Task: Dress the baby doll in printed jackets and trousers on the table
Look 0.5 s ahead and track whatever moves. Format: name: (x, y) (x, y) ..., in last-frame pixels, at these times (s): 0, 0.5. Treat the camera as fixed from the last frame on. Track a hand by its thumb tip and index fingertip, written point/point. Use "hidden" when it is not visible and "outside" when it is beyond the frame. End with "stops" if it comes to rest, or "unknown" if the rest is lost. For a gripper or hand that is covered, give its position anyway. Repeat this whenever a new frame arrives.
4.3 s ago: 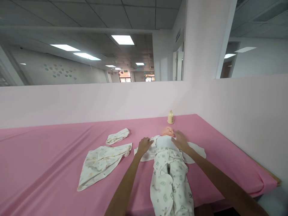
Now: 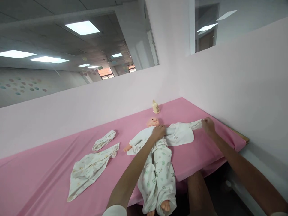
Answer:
left hand: (163, 132)/(165, 129) (173, 134)/(175, 131)
right hand: (203, 121)/(202, 122) (180, 127)/(182, 123)

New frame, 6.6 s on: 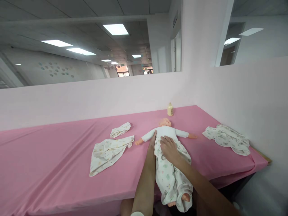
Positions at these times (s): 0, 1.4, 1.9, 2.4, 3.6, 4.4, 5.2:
green-print baby trousers: (173, 171) (172, 173) (172, 179) (171, 180) (176, 190) (176, 197) outside
right hand: (162, 145)/(160, 144) (185, 158)/(184, 163) (188, 187)/(185, 162) (186, 177)/(180, 161) unknown

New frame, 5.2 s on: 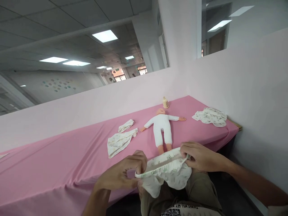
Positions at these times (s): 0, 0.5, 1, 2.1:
green-print baby trousers: (164, 173) (172, 195) (160, 174) (179, 175)
left hand: (146, 182)/(135, 179) (141, 195)/(137, 197) (135, 175)/(131, 180) (159, 161)/(151, 141)
right hand: (189, 161)/(186, 161) (198, 192)/(191, 181) (189, 162)/(196, 162) (173, 152)/(176, 148)

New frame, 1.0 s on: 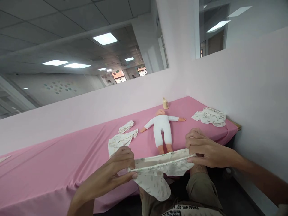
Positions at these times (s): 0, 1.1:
green-print baby trousers: (160, 172) (178, 173)
left hand: (136, 174)/(131, 179) (159, 159)/(151, 140)
right hand: (188, 161)/(195, 160) (172, 151)/(175, 147)

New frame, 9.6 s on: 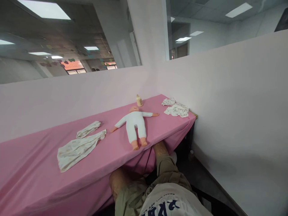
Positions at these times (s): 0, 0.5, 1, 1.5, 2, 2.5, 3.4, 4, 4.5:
white yellow-print baby jacket: (77, 150) (77, 150) (77, 150) (77, 151) (98, 154) (117, 157) (148, 145) (148, 156) (139, 183)

